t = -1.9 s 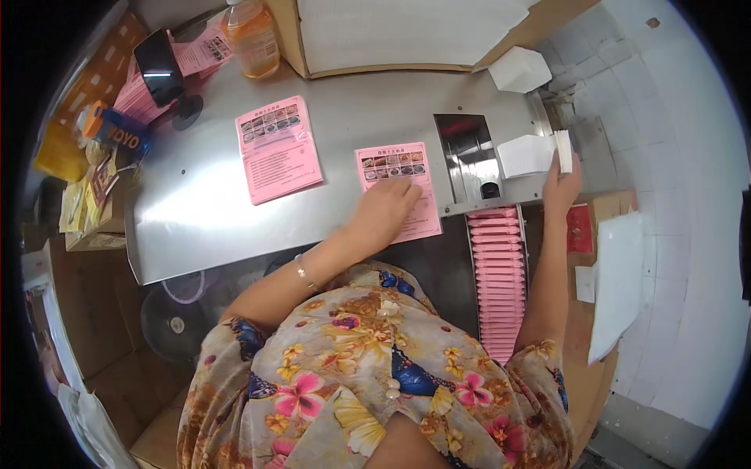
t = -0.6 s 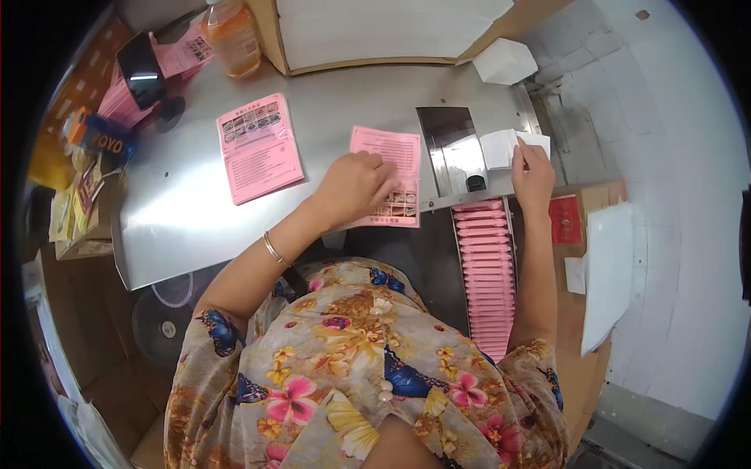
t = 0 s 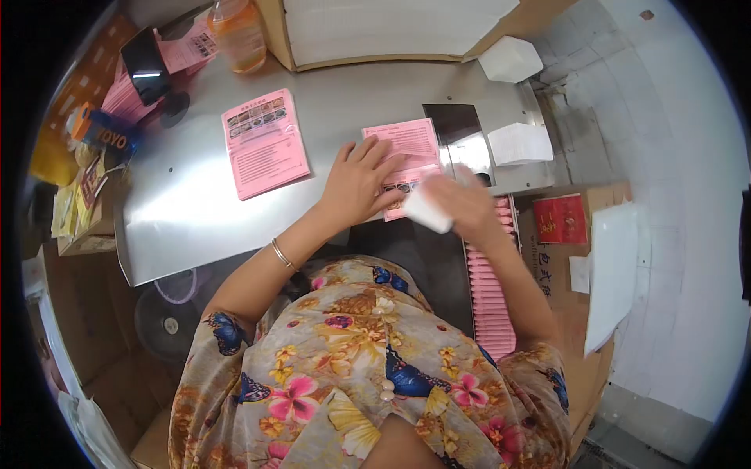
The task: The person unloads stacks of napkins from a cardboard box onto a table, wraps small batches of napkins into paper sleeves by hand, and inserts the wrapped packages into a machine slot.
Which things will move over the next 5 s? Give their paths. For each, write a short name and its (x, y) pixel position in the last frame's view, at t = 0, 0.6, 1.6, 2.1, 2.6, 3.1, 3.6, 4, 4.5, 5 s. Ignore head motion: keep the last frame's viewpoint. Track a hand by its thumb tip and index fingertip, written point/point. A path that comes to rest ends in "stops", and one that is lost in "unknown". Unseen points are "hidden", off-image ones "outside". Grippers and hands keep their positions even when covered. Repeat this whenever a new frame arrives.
pink paper sleeve: (402, 164) (442, 151) hidden hidden hidden hidden hidden hidden hidden hidden
pink paper sleeve: (265, 143) (268, 136) (389, 169) (393, 138) (411, 152) (389, 188) (400, 155) (442, 148) hidden hidden
pink paper sleeve: hidden hidden (270, 147) (270, 147) (270, 147) (270, 147) (270, 147) (267, 142) (331, 140) (378, 174)
left hand: (397, 192)/(401, 155) (275, 143)/(273, 116) (369, 191)/(372, 161) (406, 192)/(419, 142) (422, 185)/(421, 165) (379, 205)/(383, 185) (406, 194)/(415, 154) (299, 162)/(296, 129) (338, 167)/(336, 159) (356, 190)/(363, 166)
right hand: (442, 202)/(432, 183) (456, 173)/(450, 160) (528, 150)/(527, 126) (388, 152)/(381, 135) (513, 150)/(516, 137) (520, 152)/(522, 130) (405, 168)/(392, 154) (449, 162)/(441, 150) (507, 150)/(511, 136) (521, 149)/(527, 126)

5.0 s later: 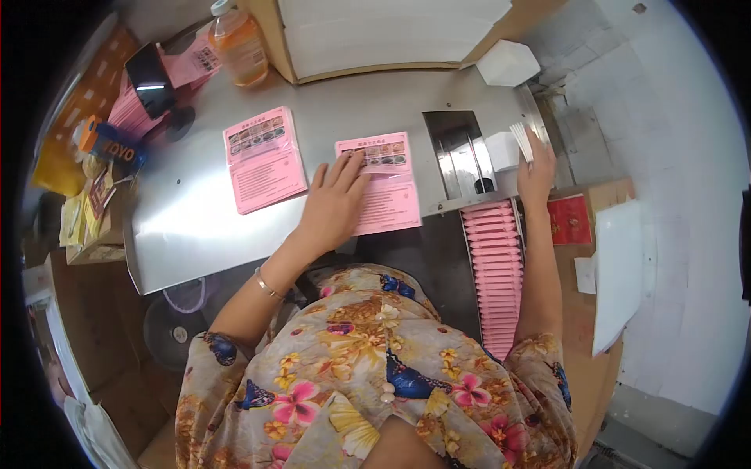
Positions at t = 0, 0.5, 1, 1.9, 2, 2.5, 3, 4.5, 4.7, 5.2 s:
pink paper sleeve: (380, 183) (390, 147) (410, 157) (402, 169) (404, 171) (443, 156) (464, 162) hidden hidden hidden
pink paper sleeve: (265, 159) (265, 159) (265, 159) (265, 159) (265, 159) (258, 155) (377, 159) (403, 171) (395, 192) (405, 169)
small batch of white napkins: hidden hidden hidden hidden hidden hidden hidden (517, 152) (517, 157) (411, 207)
left hand: (359, 199)/(365, 175) (408, 195)/(417, 149) (420, 187)/(414, 172) (397, 202)/(404, 168) (400, 209)/(405, 166) (299, 166)/(290, 129) (372, 190)/(370, 179) (413, 187)/(408, 173) (400, 204)/(403, 187) (398, 200)/(402, 167)
right hand: (520, 153)/(525, 129) (388, 157)/(377, 140) (505, 155)/(511, 139) (428, 193)/(413, 173) (428, 197)/(411, 180) (448, 164)/(446, 155) (502, 155)/(506, 141) (501, 159)/(503, 148) (500, 160)/(502, 148) (421, 217)/(403, 200)

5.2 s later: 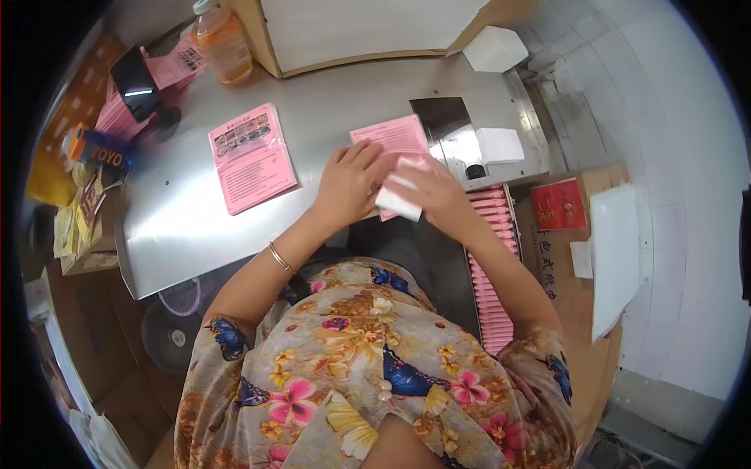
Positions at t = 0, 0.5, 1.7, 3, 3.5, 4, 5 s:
pink paper sleeve: (393, 158) (430, 142) hidden hidden hidden hidden hidden
pink paper sleeve: (252, 158) (252, 158) (377, 171) (378, 176) (377, 158) (408, 145) hidden
small batch of white napkins: hidden hidden hidden (480, 180) (391, 188) hidden hidden
left hand: (388, 190)/(390, 156) (330, 185)/(328, 145) (360, 192)/(361, 161) (385, 183)/(378, 172) (378, 193)/(380, 155) (384, 208)/(398, 166) (387, 201)/(397, 175)
right hand: (412, 206)/(392, 190) (434, 149)/(427, 140) (486, 159)/(490, 130) (480, 186)/(480, 159) (402, 185)/(388, 168) (412, 157)/(408, 148) (501, 73)/(491, 41)

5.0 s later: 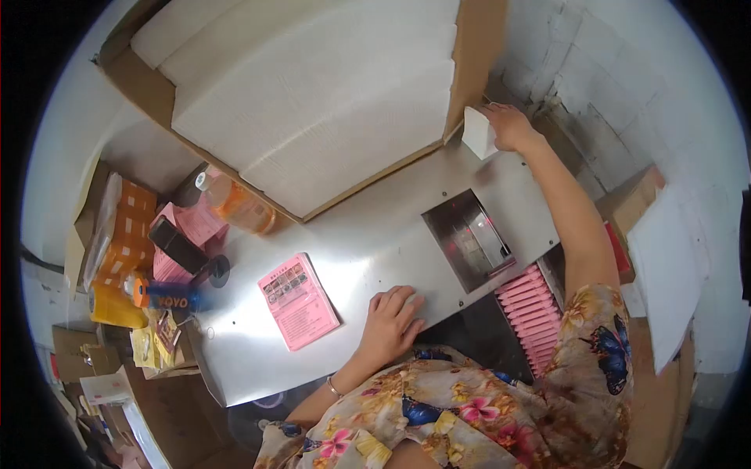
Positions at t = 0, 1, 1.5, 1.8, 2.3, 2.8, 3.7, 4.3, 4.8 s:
pink paper sleeve: (298, 301) (299, 299) (411, 300) (418, 290) (400, 275) (395, 293) stops
stack of white napkins: (480, 131) (520, 220) stops
small batch of white napkins: hidden hidden (532, 211) (426, 322) hidden hidden hidden hidden hidden
small batch of white napkins: hidden hidden hidden hidden hidden hidden (433, 331) (422, 329) (419, 343)
left hand: (419, 322)/(421, 299) (296, 320)/(292, 313) (406, 326)/(411, 314) (406, 322)/(407, 294) (410, 299)/(395, 268) (405, 292)/(399, 287) (428, 336)/(428, 323) (413, 334)/(416, 327) (418, 338)/(412, 328)
right hand: (501, 139)/(479, 107) (522, 225)/(519, 210) (532, 226)/(535, 196) (435, 324)/(419, 318) (431, 295)/(418, 285) (517, 225)/(517, 209) (451, 330)/(447, 315) (518, 224)/(520, 211) (543, 210)/(537, 195)

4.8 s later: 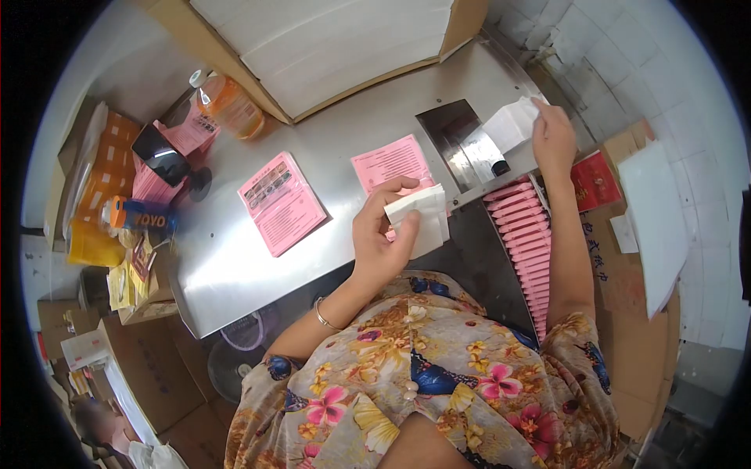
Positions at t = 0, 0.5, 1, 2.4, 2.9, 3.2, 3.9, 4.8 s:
pink paper sleeve: (394, 178) (394, 178) (394, 178) (379, 170) (441, 157) (475, 151) hidden hidden
pink paper sleeve: (282, 204) (282, 204) (282, 204) (282, 204) (282, 204) (282, 199) (402, 202) (405, 178)
left hand: (418, 212)/(412, 201) (399, 210)/(407, 187) (402, 223)/(415, 199) (409, 212)/(394, 163) (362, 214)/(355, 190) (277, 214)/(274, 207) (381, 216)/(384, 196) (418, 202)/(417, 183)
right hand: (540, 113)/(534, 99) (417, 201)/(438, 147) (419, 207)/(451, 146) (392, 185)/(380, 174) (475, 165)/(466, 149) (516, 130)/(515, 115) (521, 127)/(527, 107) (516, 120)/(520, 104)

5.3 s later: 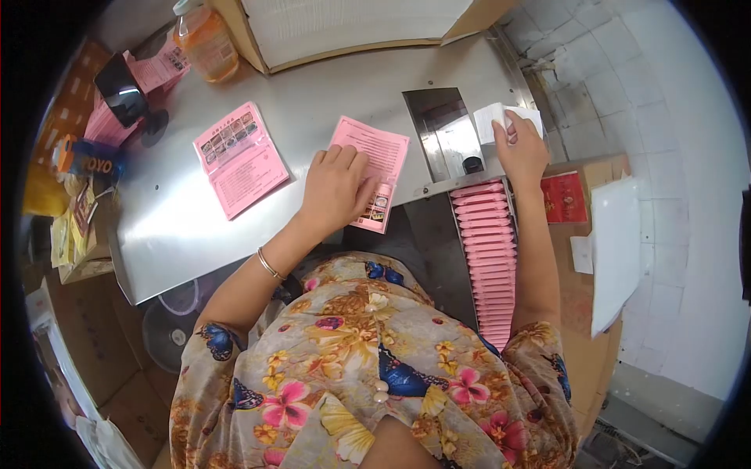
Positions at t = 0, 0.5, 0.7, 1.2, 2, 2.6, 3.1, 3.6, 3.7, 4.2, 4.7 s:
pink paper sleeve: (367, 174) (364, 174) (369, 191) (384, 162) (431, 144) (431, 144) hidden hidden hidden hidden hidden
pink paper sleeve: (241, 159) (241, 159) (241, 159) (241, 159) (238, 159) (346, 161) (359, 195) (365, 176) (365, 175) (350, 142) (386, 170)
small batch of white napkins: hidden (516, 118) (506, 119) (393, 198) hidden hidden hidden hidden hidden hidden hidden
small batch of white napkins: hidden hidden hidden hidden hidden hidden (524, 118) (401, 209) (410, 199) hidden hidden
left hand: (374, 178)/(361, 169) (369, 174)/(355, 169) (360, 200)/(356, 192) (380, 196)/(385, 160) (245, 171)/(241, 166) (374, 184)/(374, 171) (343, 202)/(350, 170) (363, 198)/(366, 165) (361, 203)/(366, 169) (375, 184)/(373, 129) (372, 177)/(370, 165)
right hand: (498, 125)/(506, 113) (500, 125)/(506, 114) (508, 119)/(517, 103) (397, 197)/(380, 194) (475, 142)/(468, 132) (501, 127)/(502, 115) (522, 130)/(525, 106) (412, 201)/(399, 185) (410, 200)/(398, 186) (368, 159)/(346, 139) (500, 129)/(502, 119)

